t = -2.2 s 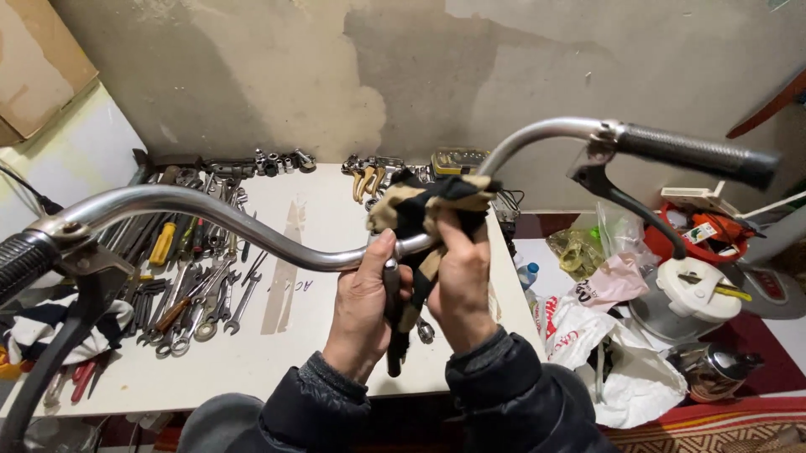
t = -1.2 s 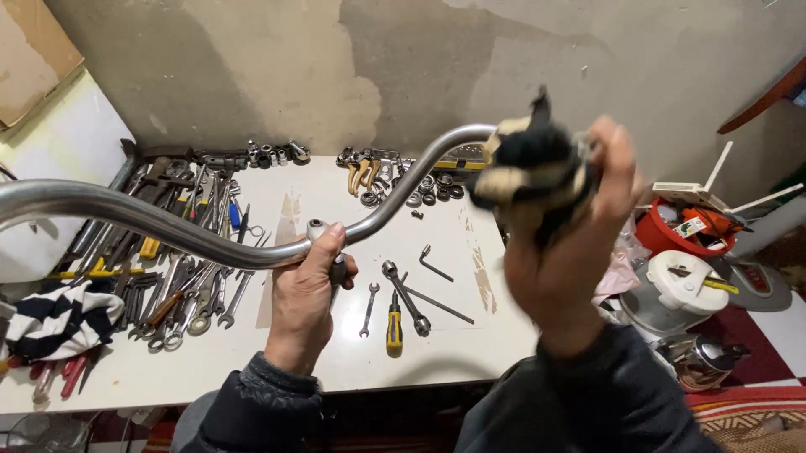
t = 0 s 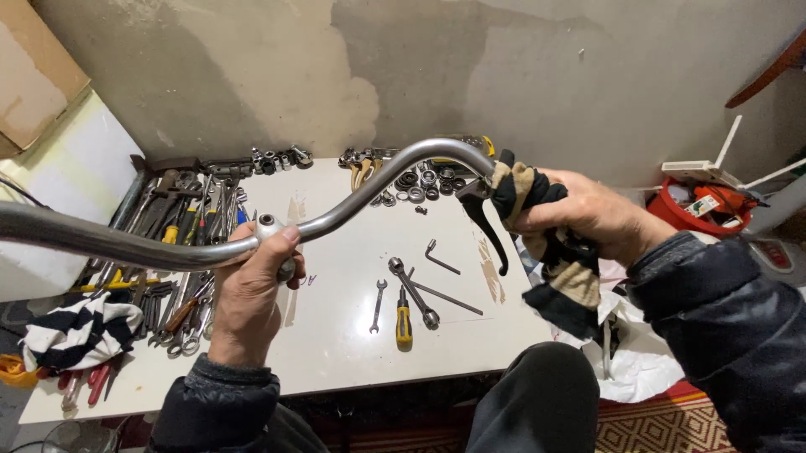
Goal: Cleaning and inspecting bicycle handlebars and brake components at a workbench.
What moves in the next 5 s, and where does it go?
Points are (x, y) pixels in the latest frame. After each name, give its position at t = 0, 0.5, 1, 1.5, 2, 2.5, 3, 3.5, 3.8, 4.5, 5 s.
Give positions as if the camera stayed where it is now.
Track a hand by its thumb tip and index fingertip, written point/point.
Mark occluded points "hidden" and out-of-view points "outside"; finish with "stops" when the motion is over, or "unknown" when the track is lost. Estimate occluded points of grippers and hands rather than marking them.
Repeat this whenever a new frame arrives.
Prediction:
chrome bicycle handlebar with stem and brake levers: (268, 235) (270, 228) (240, 233) (304, 236) (341, 234) (262, 198) (187, 186) (428, 231) (278, 244) (277, 261) (279, 256)
black and tan striped rag: (544, 233) (512, 206) (543, 152) (420, 257) (393, 266) (298, 223) (191, 161) (250, 223) (340, 195) (323, 229) (320, 229)
left hand: (296, 229)/(286, 235) (297, 220)/(288, 229) (260, 225)/(255, 235) (278, 205)/(312, 234) (331, 204)/(354, 236) (306, 212)/(322, 223) (269, 230)/(293, 238) (347, 195)/(388, 216) (325, 205)/(375, 227) (280, 224)/(353, 202) (276, 208)/(336, 216)
right hand: (507, 221)/(504, 203) (502, 218)/(513, 185) (519, 164)/(537, 148) (423, 219)/(420, 215) (366, 227)/(367, 232) (301, 253)/(315, 218) (177, 171)/(166, 131) (271, 251)/(279, 215) (361, 197)/(369, 156) (307, 244)/(331, 219) (327, 251)/(331, 221)

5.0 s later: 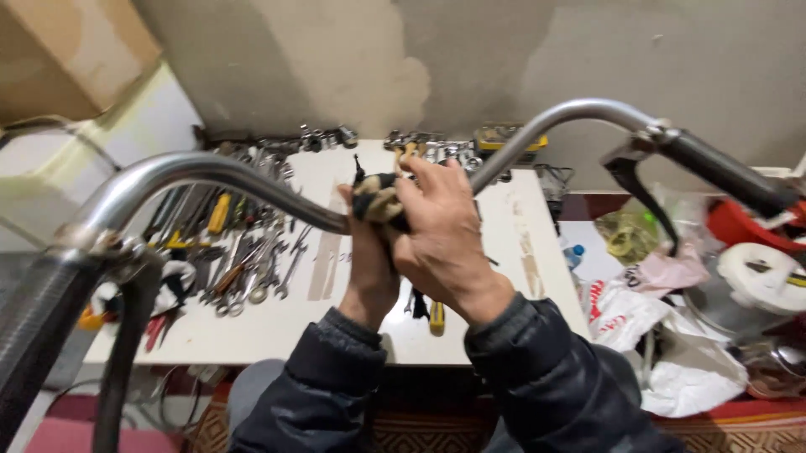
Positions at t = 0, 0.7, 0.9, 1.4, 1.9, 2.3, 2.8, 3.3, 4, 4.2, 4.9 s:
chrome bicycle handlebar with stem and brake levers: (340, 224) (347, 226) (349, 227) (350, 229) (359, 232) (392, 218) (351, 245) (347, 246) (380, 224) (337, 230) (369, 219)
black and tan striped rag: (380, 201) (393, 210) (385, 213) (397, 218) (411, 219) (435, 257) (410, 226) (406, 243) (441, 253) (392, 235) (444, 292)
left hand: (341, 178)/(397, 190) (346, 181)/(412, 182) (357, 194)/(417, 190) (361, 193)/(425, 195) (363, 186)/(437, 201) (339, 190)/(407, 215) (352, 194)/(429, 204) (363, 198)/(423, 206) (331, 191)/(385, 225) (342, 195)/(380, 229) (316, 184)/(386, 208)
right hand: (384, 224)/(392, 194) (400, 211)/(400, 212) (408, 219)/(397, 218) (416, 221)/(402, 221) (432, 209)/(423, 217) (451, 238)/(443, 242) (429, 207)/(418, 216) (424, 217)/(417, 222) (463, 226)/(464, 229) (405, 223)/(402, 215) (468, 255)/(467, 245)

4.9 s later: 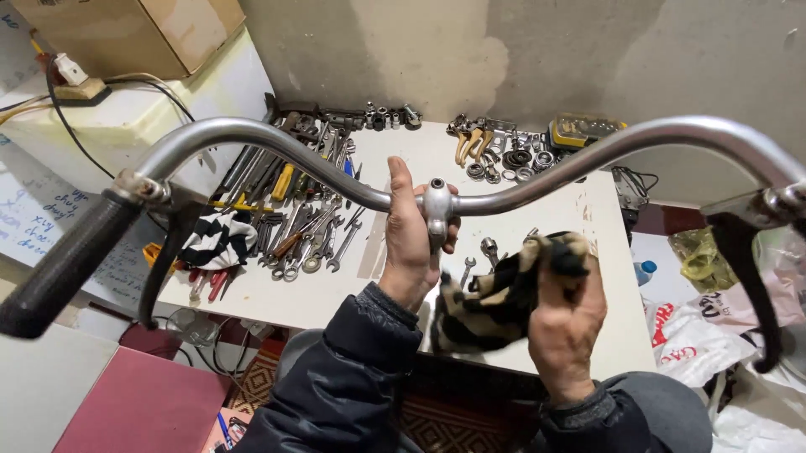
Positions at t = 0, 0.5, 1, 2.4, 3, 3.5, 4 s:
chrome bicycle handlebar with stem and brake levers: (437, 204) (466, 178) (517, 148) (537, 222) (483, 182) (452, 180) (431, 178)
black and tan striped rag: (506, 292) (470, 305) (523, 284) (620, 260) (591, 286) (543, 346) (546, 236)
left hand: (388, 161)/(456, 195) (411, 130)/(478, 175) (492, 104)/(525, 143) (545, 187)/(544, 217) (467, 149)/(499, 162) (420, 141)/(476, 156) (394, 145)/(447, 150)
right hand: (540, 257)/(540, 245) (446, 260)/(460, 246) (500, 229)/(517, 234) (618, 206)/(606, 201) (642, 243)/(635, 202) (544, 370)/(550, 304) (549, 242)/(562, 209)

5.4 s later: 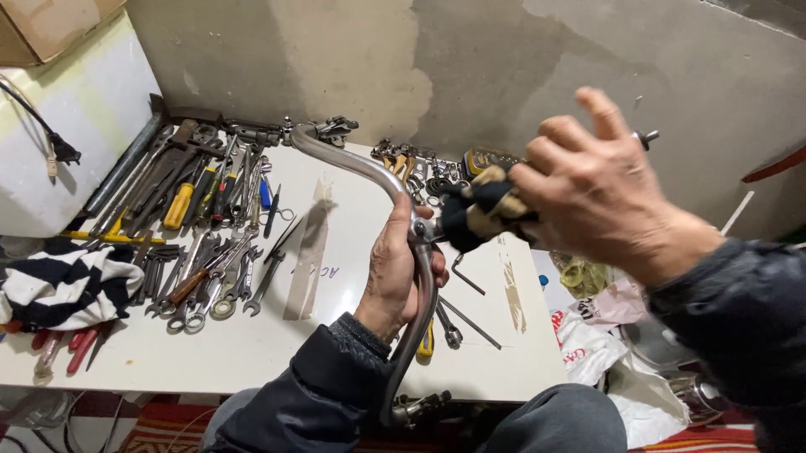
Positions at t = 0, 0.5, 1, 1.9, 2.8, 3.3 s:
chrome bicycle handlebar with stem and brake levers: (421, 230) (429, 236) (430, 235) (410, 201) (454, 173) (442, 177)
black and tan striped rag: (485, 211) (536, 199) (469, 226) (509, 270) (465, 278) (465, 278)
left hand: (398, 195)/(429, 216) (415, 200)/(435, 221) (414, 196)/(435, 222) (402, 158)/(401, 172) (476, 151)/(455, 168) (338, 164)/(293, 138)
right hand: (508, 192)/(534, 178) (573, 190)/(585, 183) (497, 195)/(508, 212) (494, 266)/(505, 261) (526, 302)/(530, 286) (532, 251)/(527, 240)

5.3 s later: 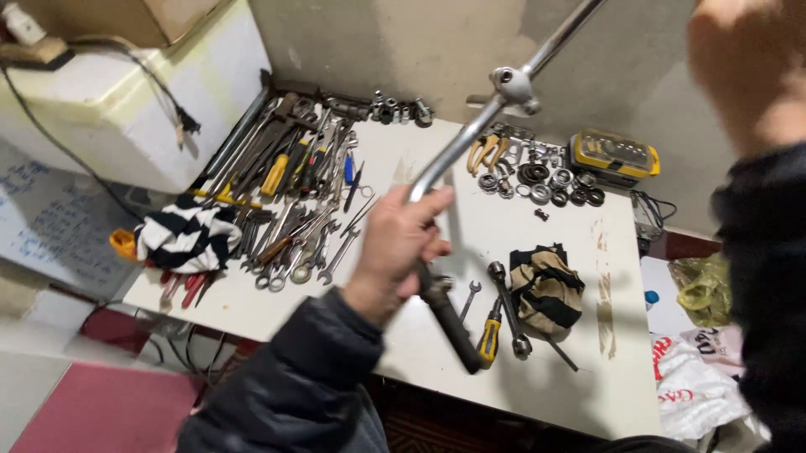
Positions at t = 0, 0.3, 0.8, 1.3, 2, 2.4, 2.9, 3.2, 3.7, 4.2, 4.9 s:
chrome bicycle handlebar with stem and brake levers: (513, 86) (507, 92) (532, 102) (546, 158) (507, 173) (481, 180) (472, 157) (450, 146) (448, 136) (440, 133) (436, 136)
left hand: (453, 186)/(445, 194) (487, 213)/(477, 219) (569, 261)/(570, 278) (474, 215)/(484, 223) (452, 174)/(441, 145) (459, 205)/(448, 196) (448, 220)/(445, 215) (441, 221)/(431, 221) (439, 206)/(430, 207) (433, 195)/(425, 206) (429, 196)/(422, 207)
right hand: outside (485, 113)/(524, 104) (498, 174)/(517, 145) (547, 219)/(542, 172) (547, 208)/(523, 172) (531, 212)/(499, 179) (517, 180)/(486, 151) (498, 169)/(475, 145) (490, 153)/(472, 135) (479, 147)/(462, 132) (471, 151)/(458, 134)

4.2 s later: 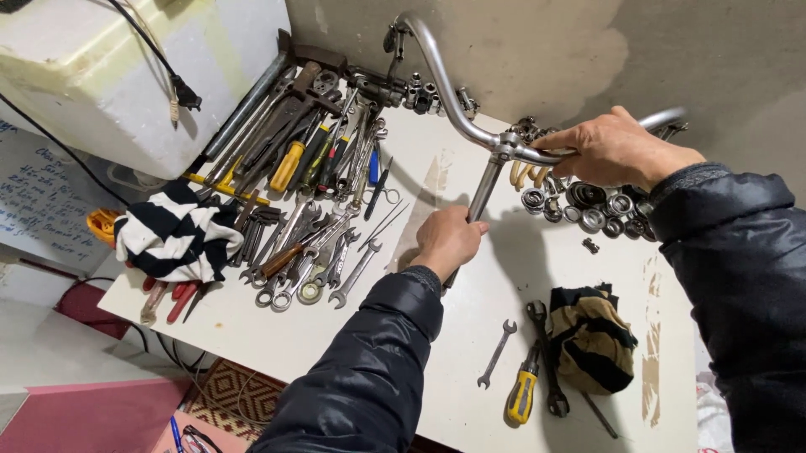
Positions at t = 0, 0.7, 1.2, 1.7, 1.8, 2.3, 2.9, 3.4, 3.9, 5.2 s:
chrome bicycle handlebar with stem and brake levers: (505, 146) (496, 146) (505, 148) (526, 142) (527, 142) (536, 144) (550, 147) (551, 149) (539, 158) (566, 196)
black and tan striped rag: (591, 340) (591, 340) (591, 340) (591, 340) (591, 340) (599, 326) (596, 325) (596, 325) (596, 332) (637, 373)
left hand: (485, 222)/(471, 231) (478, 219)/(466, 229) (479, 221)/(462, 219) (493, 210)/(479, 222) (493, 210)/(481, 221) (495, 208)/(486, 221) (504, 211)/(500, 224) (506, 212)/(501, 223) (497, 217)/(493, 221) (617, 373)/(598, 375)
right hand: (553, 172)/(531, 147) (539, 173)/(522, 148) (539, 174)/(524, 153) (561, 311)/(559, 285) (578, 339)/(578, 312) (581, 379)/(594, 335) (595, 376)/(594, 332) (597, 376)/(596, 333) (599, 381)/(602, 330) (678, 412)/(671, 371)

